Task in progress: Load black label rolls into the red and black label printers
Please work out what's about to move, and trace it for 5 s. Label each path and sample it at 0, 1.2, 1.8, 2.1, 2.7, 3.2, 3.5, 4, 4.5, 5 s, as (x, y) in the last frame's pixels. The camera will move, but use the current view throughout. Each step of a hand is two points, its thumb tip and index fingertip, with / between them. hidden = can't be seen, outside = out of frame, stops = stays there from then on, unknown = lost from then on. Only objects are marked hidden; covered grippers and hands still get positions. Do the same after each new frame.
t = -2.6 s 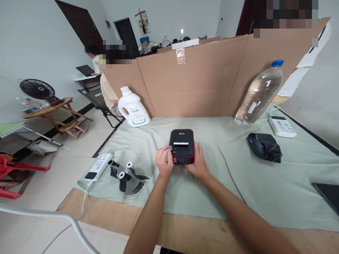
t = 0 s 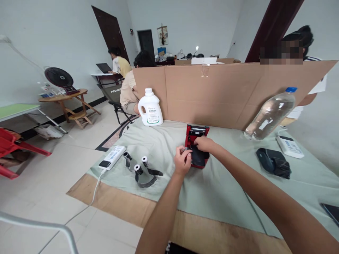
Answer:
black label roll with white core: (198, 150) (147, 141) (149, 146) stops
black label roll with white core: (145, 162) (145, 162) (145, 161) (163, 148) (198, 142) (198, 148) (198, 148) hidden hidden hidden
left hand: (189, 154)/(192, 151) (184, 148)/(183, 147) (182, 149)/(182, 146) (180, 149)/(184, 148) (190, 157)/(196, 152) (193, 158)/(198, 156) (190, 158)/(195, 155) (192, 156)/(190, 143) (190, 154)/(187, 142) (181, 150)/(177, 140)
right hand: (198, 147)/(195, 147) (148, 143)/(147, 140) (145, 161)/(146, 159) (169, 151)/(167, 146) (200, 145)/(197, 141) (206, 136)/(204, 135) (208, 131)/(205, 132) (206, 147)/(205, 135) (207, 147)/(201, 137) (206, 146)/(205, 137)

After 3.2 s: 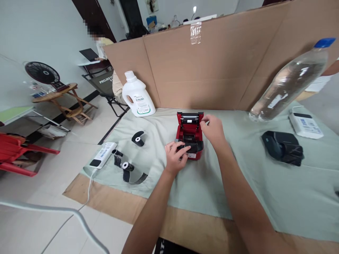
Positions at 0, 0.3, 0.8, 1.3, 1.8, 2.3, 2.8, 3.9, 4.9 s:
black label roll with white core: (139, 140) (139, 140) (139, 140) (139, 140) (139, 140) (137, 139) (144, 156) (144, 156) (141, 154)
left hand: (184, 151)/(190, 148) (180, 151)/(186, 148) (183, 149)/(179, 135) (180, 147)/(176, 133) (169, 144)/(165, 132) (139, 140)/(137, 138) (147, 158)/(142, 152) (148, 153)/(139, 155) (144, 154)/(140, 149)
right hand: (200, 123)/(198, 123) (201, 118)/(198, 119) (199, 136)/(199, 122) (200, 137)/(195, 125) (200, 136)/(199, 124) (201, 127)/(204, 125) (199, 128)/(202, 125) (202, 126)/(205, 123) (201, 125)/(203, 123)

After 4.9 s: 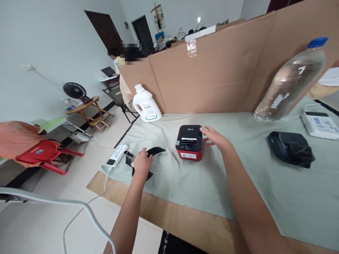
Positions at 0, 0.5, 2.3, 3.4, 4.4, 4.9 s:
red and black label printer: (190, 143) (190, 142) (148, 128) stops
small black label printer: (290, 149) (290, 149) (290, 149) (212, 140) (201, 146) (201, 145)
black label roll with white core: (148, 155) (149, 159) (147, 162) stops
left hand: (150, 155)/(147, 151) (152, 158)/(147, 159) (133, 124)/(136, 122) (195, 160)/(194, 151) (187, 151)/(192, 142) (188, 150)/(193, 144)
right hand: (200, 128)/(204, 126) (199, 129)/(201, 127) (157, 136)/(161, 126) (204, 149)/(224, 140) (192, 151)/(208, 143) (192, 151)/(207, 144)

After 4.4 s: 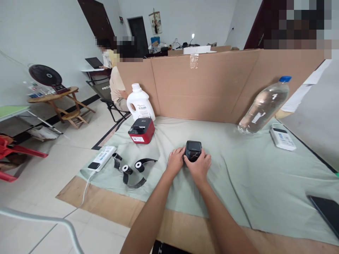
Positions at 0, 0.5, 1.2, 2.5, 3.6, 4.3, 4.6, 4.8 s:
small black label printer: (193, 151) (193, 151) (193, 153) (193, 151) (192, 151) (188, 152) (186, 154) (184, 144)
black label roll with white core: hidden hidden hidden (194, 149) (194, 149) (194, 140) (170, 131) (139, 139)

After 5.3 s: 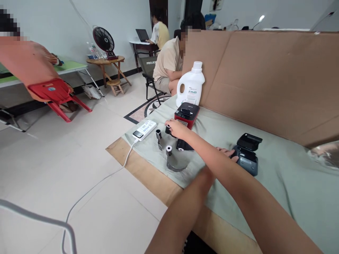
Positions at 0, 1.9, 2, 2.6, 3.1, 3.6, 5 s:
black label roll with white core: (181, 145) (217, 140) (235, 144) (255, 161) (249, 161) (253, 155) (254, 151)
black label roll with white core: (169, 129) (169, 139) stops
left hand: (237, 160)/(237, 156) (230, 157)/(229, 153) (231, 157)/(230, 155) (244, 162)/(244, 151) (236, 157)/(235, 156) (247, 165)/(234, 148) (246, 163)/(232, 144)
right hand: (171, 130)/(165, 127) (221, 136)/(212, 138) (238, 141)/(226, 143) (253, 156)/(252, 163) (251, 166)/(245, 162) (256, 158)/(250, 153) (259, 156)/(252, 150)

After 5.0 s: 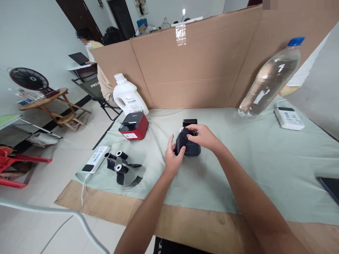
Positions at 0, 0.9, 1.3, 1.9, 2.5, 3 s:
small black label printer: (192, 142) (190, 141) (191, 145) (191, 147) (263, 132) (275, 140)
black label roll with white core: (185, 134) (188, 138) (190, 141) hidden hidden hidden
left hand: (184, 147)/(172, 135) (190, 152)/(183, 140) (192, 157)/(184, 140) (195, 163)/(200, 158) (201, 169)/(205, 158) (186, 149)/(190, 144)
right hand: (189, 137)/(184, 134) (193, 133)/(190, 129) (193, 130)/(191, 129) (183, 140)/(190, 129) (250, 131)/(260, 121) (221, 130)/(230, 112)

